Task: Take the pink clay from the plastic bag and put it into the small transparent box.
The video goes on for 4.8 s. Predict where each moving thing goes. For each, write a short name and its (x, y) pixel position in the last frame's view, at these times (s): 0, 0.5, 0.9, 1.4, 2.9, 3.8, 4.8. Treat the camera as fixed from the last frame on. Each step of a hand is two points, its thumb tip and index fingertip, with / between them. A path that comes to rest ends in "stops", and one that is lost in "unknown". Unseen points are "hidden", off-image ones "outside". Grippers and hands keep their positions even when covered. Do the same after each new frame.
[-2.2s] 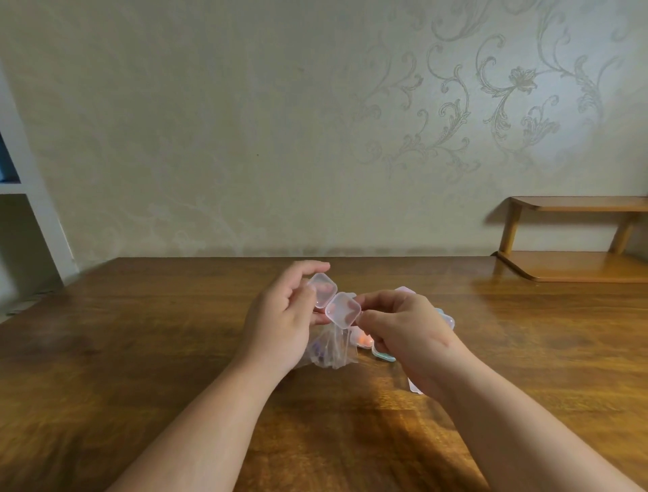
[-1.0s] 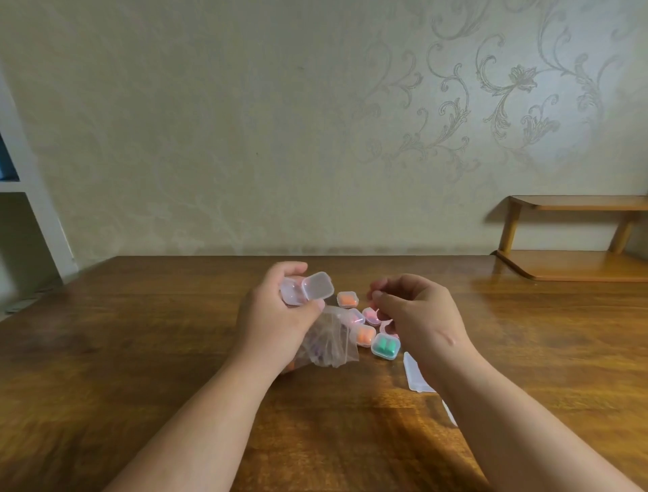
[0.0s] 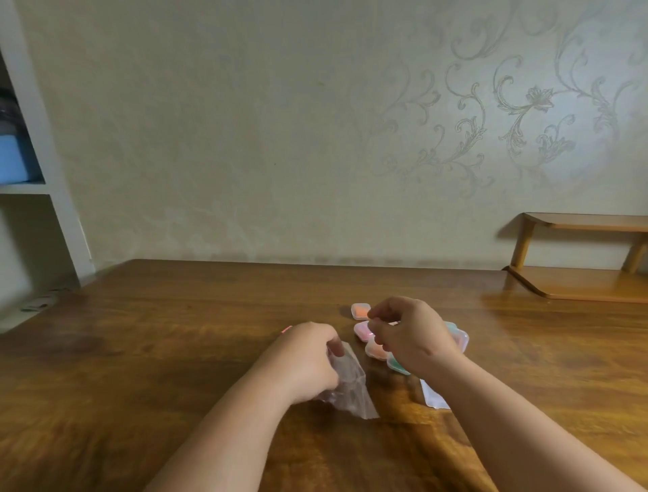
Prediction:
small transparent hinged box: (316, 363) (269, 371) (267, 363) (296, 359) (353, 325) (351, 321) (356, 323)
clear plastic bag: (346, 383) (265, 381) (260, 375) (297, 373) (364, 378) stops
pink clay piece: (287, 330) (287, 330) (287, 330) hidden hidden hidden (372, 324)
orange clay pieces: (259, 388) (232, 394) (229, 388) hidden hidden hidden hidden
left hand: (337, 376)/(346, 345) (260, 383)/(283, 359) (258, 373)/(267, 352) (288, 365)/(304, 337) (362, 336)/(361, 307) (361, 325)/(359, 308) (366, 325)/(367, 308)
right hand: (371, 315)/(367, 315) (329, 319)/(323, 312) (301, 339)/(283, 310) (342, 320)/(327, 315) (373, 326)/(381, 323) (387, 324)/(372, 321) (370, 317)/(386, 315)

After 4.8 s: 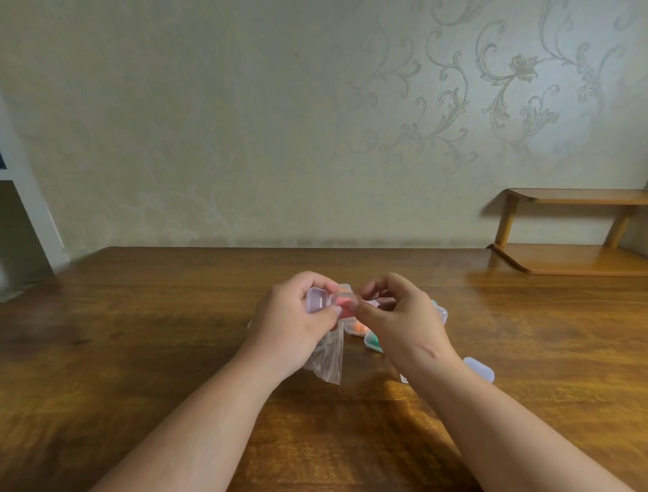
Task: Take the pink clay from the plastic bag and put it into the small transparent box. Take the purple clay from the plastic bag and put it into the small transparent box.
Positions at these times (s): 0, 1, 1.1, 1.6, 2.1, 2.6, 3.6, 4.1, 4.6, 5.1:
small transparent hinged box: (330, 301) (340, 299) (341, 298) (349, 299) (348, 299) (398, 296) hidden hidden hidden hidden
clear plastic bag: (325, 356) (325, 356) (325, 356) (325, 356) (325, 356) (325, 356) (323, 306) (336, 292) (336, 297) (333, 311)
pink clay piece: (344, 311) (351, 308) (353, 307) (353, 307) (377, 303) (399, 300) hidden hidden hidden hidden
purple clay pieces: hidden (312, 339) (312, 339) (312, 339) (312, 339) (312, 339) (337, 299) (314, 304) (317, 299) (322, 302)
orange clay pieces: hidden hidden hidden hidden hidden hidden (306, 320) (326, 305) (324, 308) (324, 317)
left hand: (340, 304)/(340, 286) (328, 275)/(337, 268) (317, 267)/(334, 268) (328, 292)/(342, 282) (342, 292)/(340, 277) (283, 298)/(314, 294) (290, 301)/(296, 264) (313, 305)/(309, 256) (314, 288)/(306, 255) (317, 299)/(311, 263)
right hand: (342, 295)/(359, 293) (352, 301)/(364, 287) (352, 298)/(365, 285) (350, 299)/(359, 285) (353, 290)/(356, 286) (399, 280)/(403, 279) (347, 310)/(344, 312) (332, 303)/(345, 291) (360, 305)/(356, 323) (333, 326)/(342, 333)

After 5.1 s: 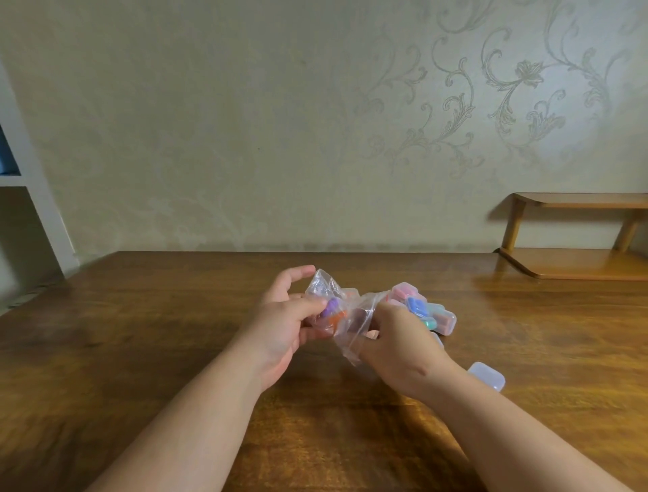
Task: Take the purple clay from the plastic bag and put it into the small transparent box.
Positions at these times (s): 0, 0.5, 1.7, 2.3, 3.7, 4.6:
clear plastic bag: (343, 314) (348, 316) (329, 315) (323, 327) (335, 339) (335, 339)
purple clay pieces: (332, 306) (334, 319) (366, 309) (368, 306) (367, 300) (415, 293)
orange clay pieces: (333, 321) hidden (340, 330) (322, 331) hidden (323, 333)
left hand: (326, 303)/(320, 267) (334, 311)/(320, 269) (295, 318)/(297, 280) (301, 288)/(312, 266) (354, 302)/(358, 298) (463, 417)/(457, 382)
right hand: (342, 330)/(351, 337) (358, 312)/(359, 328) (366, 306)/(356, 302) (367, 303)/(359, 298) (367, 308)/(368, 296) (420, 298)/(414, 286)

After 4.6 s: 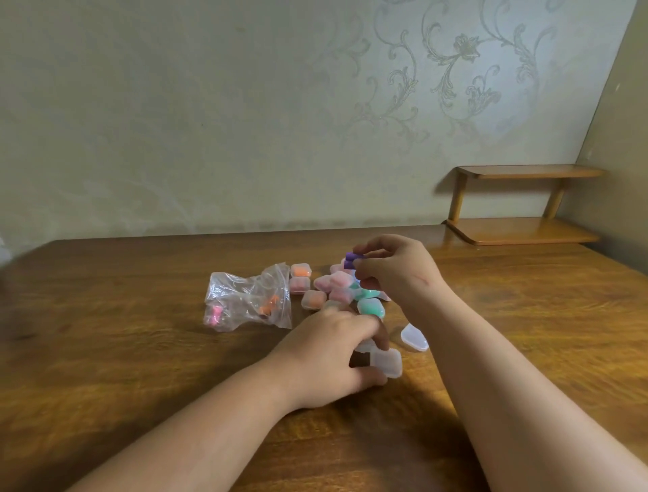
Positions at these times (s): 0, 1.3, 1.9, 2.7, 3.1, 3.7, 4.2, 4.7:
small transparent hinged box: (386, 362) (281, 260) (289, 274) (310, 274) (300, 269) (286, 276) stops
purple clay pieces: (351, 261) (305, 290) (302, 298) (327, 296) (324, 299) (324, 262) (305, 273) (300, 277)
left hand: (392, 369)/(389, 339) (290, 275)/(274, 253) (293, 287)/(284, 272) (311, 281)/(300, 276) (283, 247)/(292, 238) (301, 279)/(287, 261) (305, 286)/(287, 260) (301, 286)/(284, 260)
right hand: (359, 266)/(354, 255) (300, 264)/(293, 284) (298, 278)/(290, 288) (321, 287)/(329, 285) (324, 291)/(316, 296) (329, 260)/(325, 251) (310, 269)/(307, 265) (306, 270)/(299, 272)

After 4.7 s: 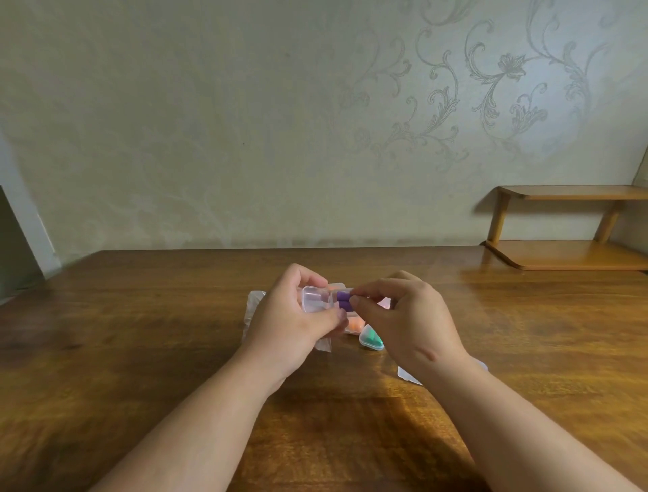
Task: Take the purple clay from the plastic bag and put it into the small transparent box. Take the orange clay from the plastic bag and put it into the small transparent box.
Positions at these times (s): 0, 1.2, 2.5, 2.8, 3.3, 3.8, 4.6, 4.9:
small transparent hinged box: (325, 299) (351, 297) hidden hidden (384, 317) stops
clear plastic bag: (254, 310) (254, 310) (331, 314) (333, 321) (334, 332) (323, 337) (309, 306) (309, 304)
purple clay pieces: (344, 300) (350, 298) hidden hidden (385, 317) stops
orange clay pieces: hidden hidden hidden (334, 343) hidden hidden (389, 292) (396, 284)
left hand: (345, 309)/(328, 282) (340, 301)/(349, 272) (316, 294)/(324, 284) (318, 301)/(330, 287) (325, 308)/(340, 296) (307, 310)/(323, 287) (295, 289)/(308, 276) (300, 298)/(307, 279)
right hand: (351, 293)/(345, 295) (354, 281)/(351, 286) (331, 330)/(330, 322) (346, 323)/(334, 319) (341, 346)/(338, 339) (331, 343)/(331, 341) (396, 290)/(383, 283) (396, 285)/(398, 281)

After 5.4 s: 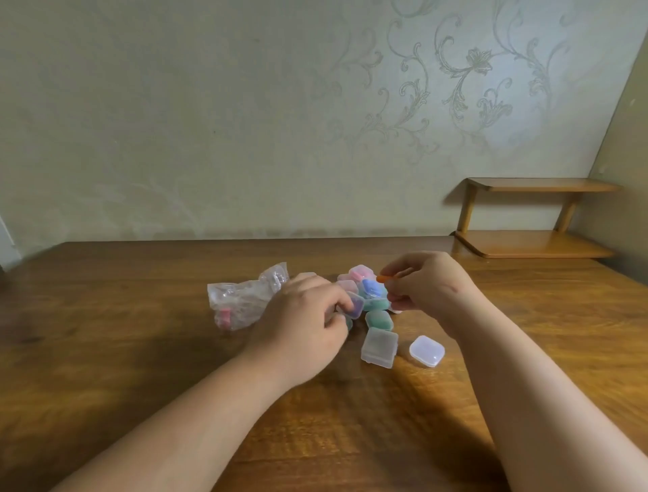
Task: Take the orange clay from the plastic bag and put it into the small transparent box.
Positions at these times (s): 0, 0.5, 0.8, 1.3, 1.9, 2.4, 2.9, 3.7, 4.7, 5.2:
small transparent hinged box: (426, 351) (426, 351) (432, 348) (348, 304) (293, 278) (302, 284) (308, 276) (317, 278) (321, 289) (311, 286)
orange clay pieces: (384, 278) (393, 274) (392, 273) (372, 271) (329, 289) (326, 292) (332, 289) (341, 284) (341, 300) (342, 296)
left hand: (342, 305)/(355, 303) (440, 333)/(423, 320) (440, 344)/(412, 341) (364, 317)/(355, 285) (287, 270)/(301, 256) (303, 271)/(311, 262) (308, 288)/(306, 251) (314, 282)/(317, 264) (309, 300)/(322, 276) (314, 297)/(318, 263)
right hand: (387, 282)/(382, 277) (399, 276)/(395, 273) (397, 276)/(394, 270) (375, 269)/(369, 265) (328, 283)/(325, 286) (330, 284)/(322, 285) (338, 287)/(320, 290) (315, 289)/(322, 271) (333, 280)/(327, 289) (336, 282)/(327, 288)

